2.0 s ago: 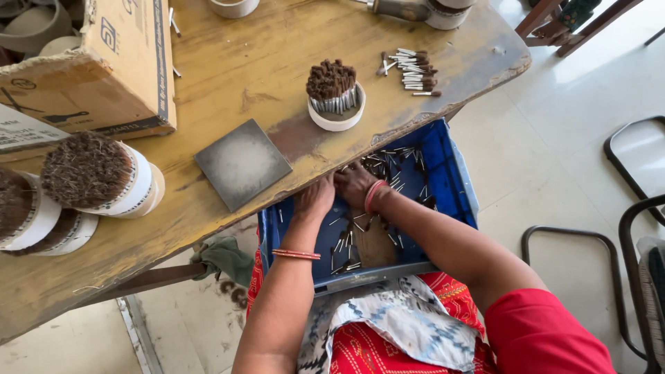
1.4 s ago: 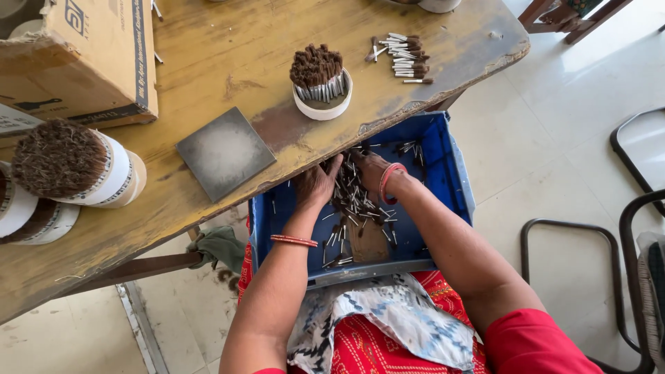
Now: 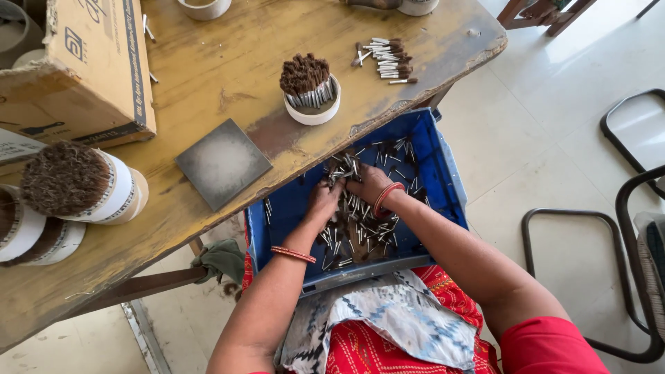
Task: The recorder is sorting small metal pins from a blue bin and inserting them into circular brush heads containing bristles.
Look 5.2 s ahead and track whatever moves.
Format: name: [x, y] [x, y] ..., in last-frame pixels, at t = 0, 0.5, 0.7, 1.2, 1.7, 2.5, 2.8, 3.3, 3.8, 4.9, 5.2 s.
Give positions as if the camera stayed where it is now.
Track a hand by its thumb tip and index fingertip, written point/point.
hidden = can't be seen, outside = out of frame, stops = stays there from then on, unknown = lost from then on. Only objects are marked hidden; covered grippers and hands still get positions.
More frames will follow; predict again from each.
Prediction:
left hand: [343, 180]/[339, 182] [345, 169]/[350, 169] [371, 189]/[368, 184] [336, 163]/[349, 164] [362, 181]/[362, 177] [355, 186]/[354, 170] [360, 190]/[360, 177] [346, 162]/[352, 162] [355, 175]/[361, 173] [341, 158]/[350, 155] [335, 156]/[341, 158]
right hand: [348, 186]/[351, 168] [352, 189]/[350, 175] [363, 183]/[359, 149] [340, 188]/[342, 180] [365, 162]/[362, 152] [352, 180]/[344, 164] [348, 184]/[339, 177] [350, 185]/[346, 175] [365, 168]/[358, 160] [361, 176]/[346, 165] [349, 202]/[329, 197]

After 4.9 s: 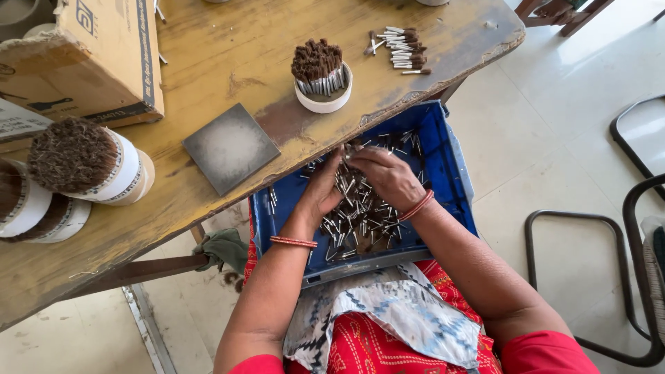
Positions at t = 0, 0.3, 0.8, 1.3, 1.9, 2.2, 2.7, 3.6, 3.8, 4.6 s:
bundle of small brown brush tips with metal ferrules: [346, 172] [342, 172] [342, 176] [345, 170] [349, 171] [362, 178] [355, 180] [354, 171] [351, 173] [348, 169]
left hand: [345, 153]/[354, 151] [338, 151]/[345, 154] [345, 160]/[351, 157] [362, 180]/[360, 170] [353, 160]/[358, 158] [372, 188]/[371, 172] [364, 168]/[365, 160] [363, 165]/[365, 156] [361, 166]/[362, 158] [358, 172]/[360, 162]
right hand: [365, 172]/[351, 161] [352, 198]/[332, 192] [344, 204]/[342, 183] [346, 217]/[346, 143] [365, 186]/[361, 174] [369, 186]/[359, 162] [359, 206]/[360, 170] [382, 167]/[379, 159] [355, 200]/[357, 159] [370, 182]/[363, 173]

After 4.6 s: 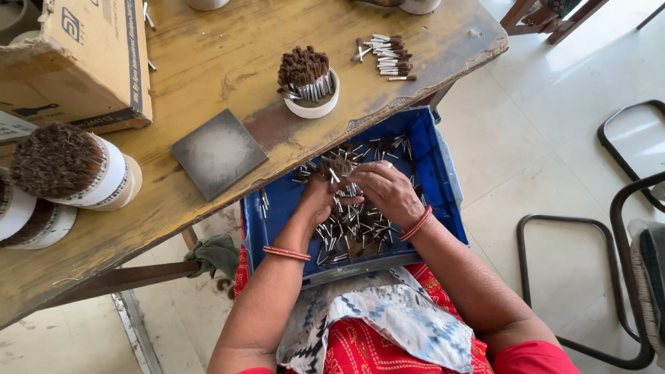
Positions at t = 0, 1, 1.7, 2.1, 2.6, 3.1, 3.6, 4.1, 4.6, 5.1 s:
bundle of small brown brush tips with metal ferrules: [339, 172] [342, 172] [337, 182] [336, 180] [353, 175] [358, 179] [358, 180] [357, 176] [345, 174] [337, 169]
left hand: [349, 176]/[351, 166] [359, 179]/[367, 164] [361, 195]/[364, 177] [359, 191]/[364, 177] [368, 188]/[356, 146] [370, 196]/[356, 141] [370, 196]/[359, 141] [370, 194]/[362, 149] [361, 179]/[362, 168] [353, 181]/[350, 171]
right hand: [360, 186]/[352, 176] [363, 169]/[356, 168] [340, 213]/[330, 168] [337, 207]/[327, 163] [355, 169]/[353, 163] [355, 165]/[355, 161] [357, 166]/[353, 164] [370, 155]/[367, 154] [342, 204]/[341, 161] [348, 192]/[345, 180]

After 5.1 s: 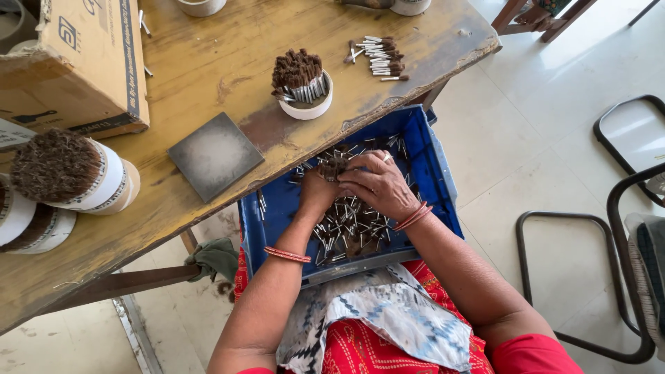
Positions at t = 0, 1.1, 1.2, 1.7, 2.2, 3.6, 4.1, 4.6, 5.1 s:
bundle of small brown brush tips with metal ferrules: [334, 169] [354, 178] [355, 182] [333, 172] [329, 167] [350, 179] [337, 171] [348, 177] [334, 165]
left hand: [350, 181]/[347, 171] [365, 190]/[355, 147] [366, 192]/[358, 145] [345, 168]/[345, 160] [341, 171]/[334, 161] [364, 188]/[350, 141] [351, 176]/[343, 159] [357, 188]/[338, 140] [343, 165]/[343, 157]
right hand: [345, 191]/[342, 179] [353, 169]/[352, 164] [354, 167]/[351, 165] [338, 197]/[339, 166] [361, 195]/[349, 171] [355, 160]/[355, 161] [345, 176]/[347, 162] [347, 174]/[345, 169] [353, 170]/[356, 163]

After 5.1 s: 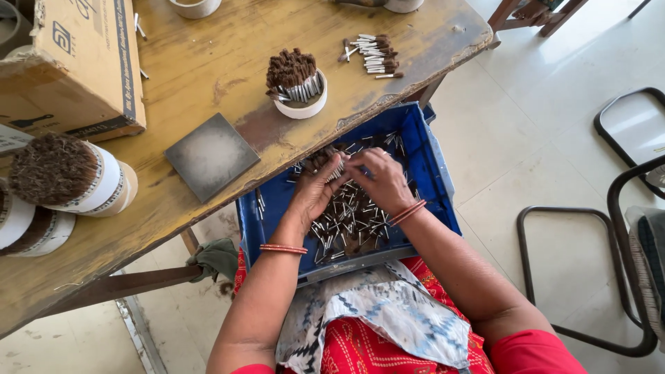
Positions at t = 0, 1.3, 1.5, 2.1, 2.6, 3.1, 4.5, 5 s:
bundle of small brown brush tips with metal ferrules: [329, 164] [349, 183] [365, 165] [360, 166] [352, 175] [339, 176] [333, 168] [351, 169]
left hand: [339, 164]/[339, 156] [367, 207]/[355, 167] [354, 189]/[356, 186] [353, 169]/[351, 166] [337, 158]/[340, 159] [358, 193]/[358, 176] [356, 178]/[356, 167] [367, 198]/[348, 135]
right hand: [348, 170]/[351, 162] [343, 164]/[351, 171] [369, 137]/[363, 146] [364, 138]/[358, 149] [351, 154]/[351, 160] [344, 169]/[338, 163] [332, 198]/[322, 137] [340, 151]/[349, 151]

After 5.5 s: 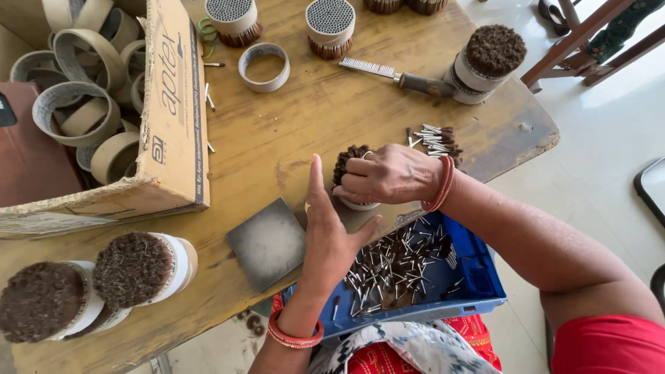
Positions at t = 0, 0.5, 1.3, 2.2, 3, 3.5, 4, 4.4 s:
left hand: [379, 219]/[314, 157] [378, 217]/[311, 162] [387, 240]/[388, 239] [354, 215]/[343, 199] [388, 259]/[375, 212] [366, 226]/[367, 213] [394, 226]/[392, 219] [404, 224]/[400, 216]
right hand: [352, 195]/[356, 185] [333, 212]/[312, 149] [412, 255]/[397, 244] [411, 220]/[400, 203] [389, 240]/[384, 219] [391, 255]/[387, 223] [402, 226]/[403, 214] [406, 256]/[405, 235]

